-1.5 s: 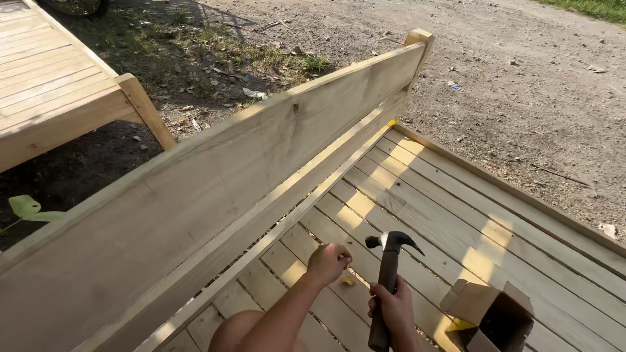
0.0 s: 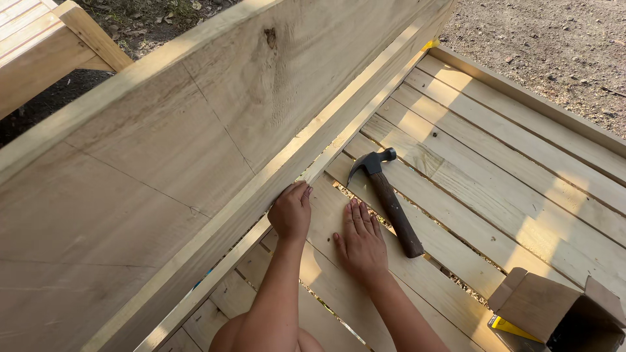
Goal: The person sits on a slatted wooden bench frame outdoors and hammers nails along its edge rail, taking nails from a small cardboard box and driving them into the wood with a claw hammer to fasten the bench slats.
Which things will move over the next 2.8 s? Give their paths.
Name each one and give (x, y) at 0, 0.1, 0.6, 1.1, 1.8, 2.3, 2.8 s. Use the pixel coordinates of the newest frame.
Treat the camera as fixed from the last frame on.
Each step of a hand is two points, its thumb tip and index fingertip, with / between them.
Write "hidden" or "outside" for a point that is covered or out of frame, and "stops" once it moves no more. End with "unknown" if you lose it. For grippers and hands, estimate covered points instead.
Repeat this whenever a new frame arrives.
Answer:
claw hammer with dark wooden handle: (385, 194) (385, 194) (385, 194) (385, 194) (385, 194) (386, 191) (375, 212)
left hand: (307, 188)/(306, 186) (307, 189)/(306, 188) (312, 187)/(313, 188) (314, 187)/(314, 186) (313, 188)/(312, 187) (320, 190)/(316, 189) (325, 190)/(322, 191)
right hand: (338, 231)/(351, 203) (338, 232)/(351, 204) (347, 220)/(348, 198) (348, 220)/(346, 201) (346, 220)/(347, 198) (374, 218)/(380, 202) (373, 215)/(379, 223)

